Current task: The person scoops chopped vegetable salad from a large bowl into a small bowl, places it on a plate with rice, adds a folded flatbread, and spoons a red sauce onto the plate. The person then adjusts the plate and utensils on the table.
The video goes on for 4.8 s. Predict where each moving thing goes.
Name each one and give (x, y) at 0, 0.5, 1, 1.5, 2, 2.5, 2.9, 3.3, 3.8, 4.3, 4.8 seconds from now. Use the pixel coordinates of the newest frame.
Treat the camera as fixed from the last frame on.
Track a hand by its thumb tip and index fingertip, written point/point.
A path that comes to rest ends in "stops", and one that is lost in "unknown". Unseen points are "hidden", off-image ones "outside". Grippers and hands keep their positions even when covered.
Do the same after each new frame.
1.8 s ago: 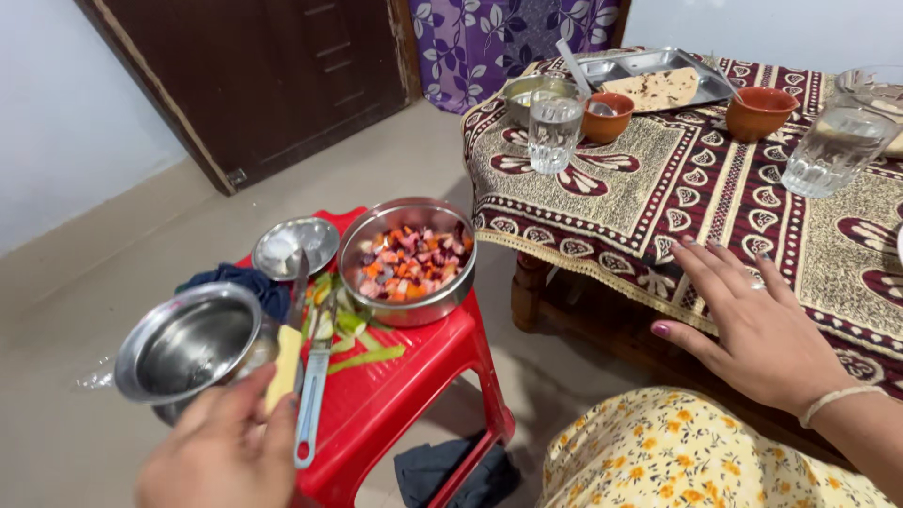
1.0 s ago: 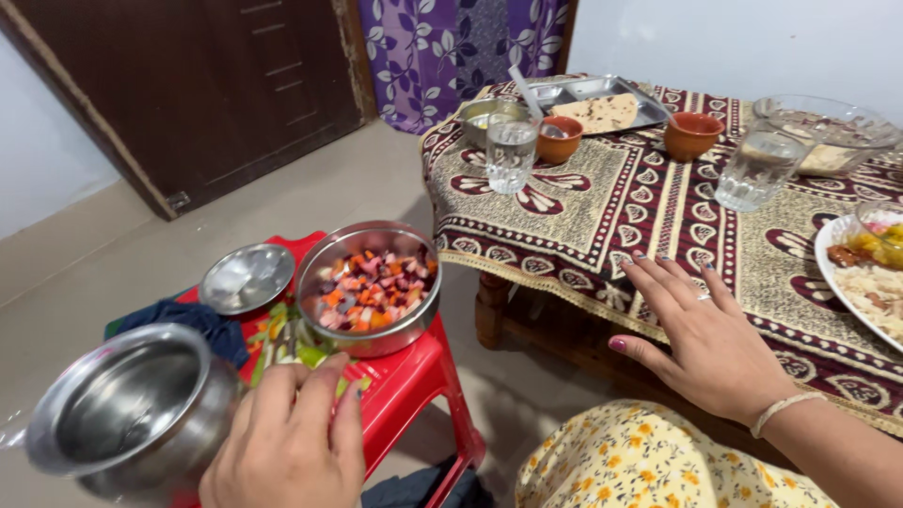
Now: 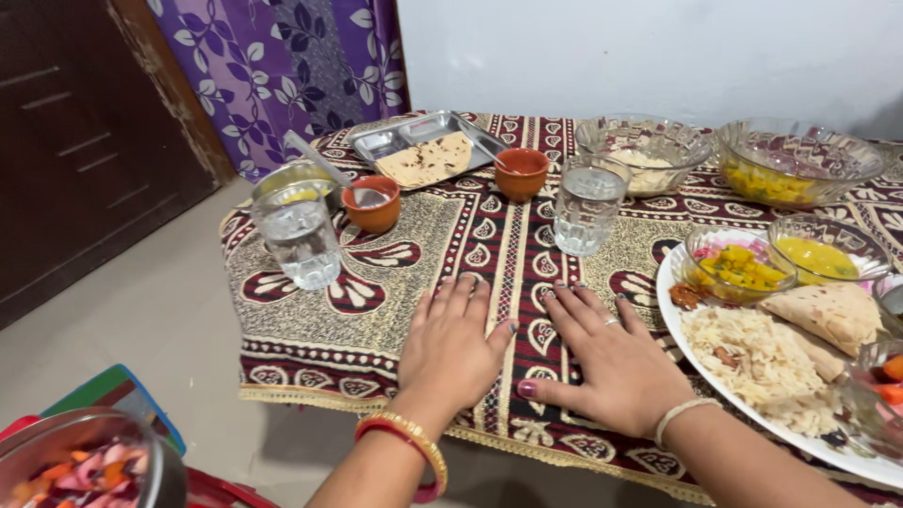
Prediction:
terracotta cup with spoon: (521, 174) (521, 174) (521, 172) (478, 223) (403, 266) (400, 263) (405, 255) (444, 202) (437, 203) stops
left hand: (512, 321)/(482, 281) (514, 203)/(502, 180) (514, 182)/(506, 177) (466, 235)/(459, 230) (391, 285)/(383, 274) (423, 291)/(360, 261) (435, 276)/(376, 240) (469, 221)/(410, 193) (460, 233)/(404, 210) (483, 272)/(412, 236) (504, 299)/(457, 262)
right hand: (530, 391)/(552, 293) (527, 387)/(555, 288) (529, 386)/(561, 287) (541, 376)/(567, 302) (546, 380)/(581, 309) (547, 379)/(578, 302) (539, 378)/(578, 298) stops

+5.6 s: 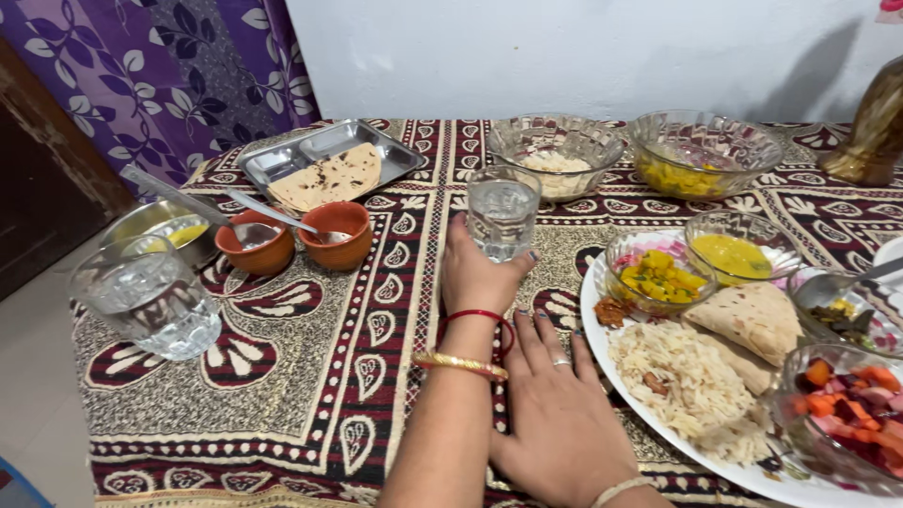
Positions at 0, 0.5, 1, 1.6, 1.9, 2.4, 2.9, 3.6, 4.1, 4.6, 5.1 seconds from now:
clear glass of water: (501, 214) (489, 220) (409, 214) (412, 216) (411, 219) (418, 223) stops
clear glass of water: (152, 301) (152, 301) (152, 301) (152, 301) (152, 301) (152, 301) (145, 295) (165, 286) (326, 222) (500, 214) (496, 223)
left hand: (533, 257)/(463, 216) (511, 259)/(456, 228) (439, 250)/(392, 235) (440, 250)/(384, 234) (442, 264)/(378, 243) (180, 213)/(18, 179) (217, 317)/(85, 297) (223, 318)/(142, 309) (377, 257)/(305, 225) (530, 256)/(468, 222) (524, 263)/(462, 230)
right hand: (484, 419)/(513, 320) (469, 413)/(513, 314) (455, 420)/(513, 314) (455, 419)/(509, 315) (455, 420)/(509, 316) (453, 412)/(507, 305) (455, 415)/(503, 305) (457, 416)/(509, 306) (455, 416)/(520, 298) (498, 393)/(553, 292) (513, 389)/(552, 298)

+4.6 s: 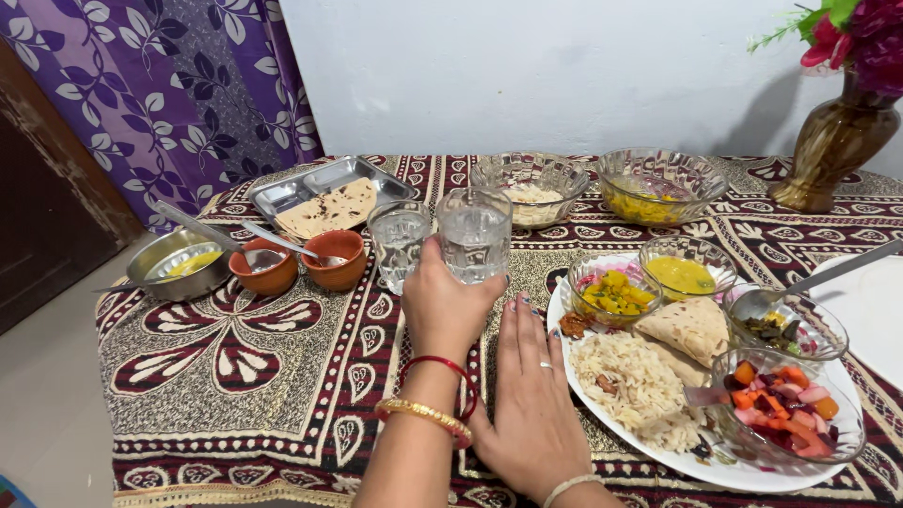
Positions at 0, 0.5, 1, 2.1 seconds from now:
clear glass of water: (473, 237) (473, 246) (476, 245) (503, 269)
left hand: (498, 273)/(445, 245) (498, 281)/(443, 252) (500, 281)/(440, 247) (517, 422)/(475, 325)
right hand: (470, 397)/(517, 304) (484, 393)/(517, 310) (483, 390)/(515, 310) outside/(556, 404)

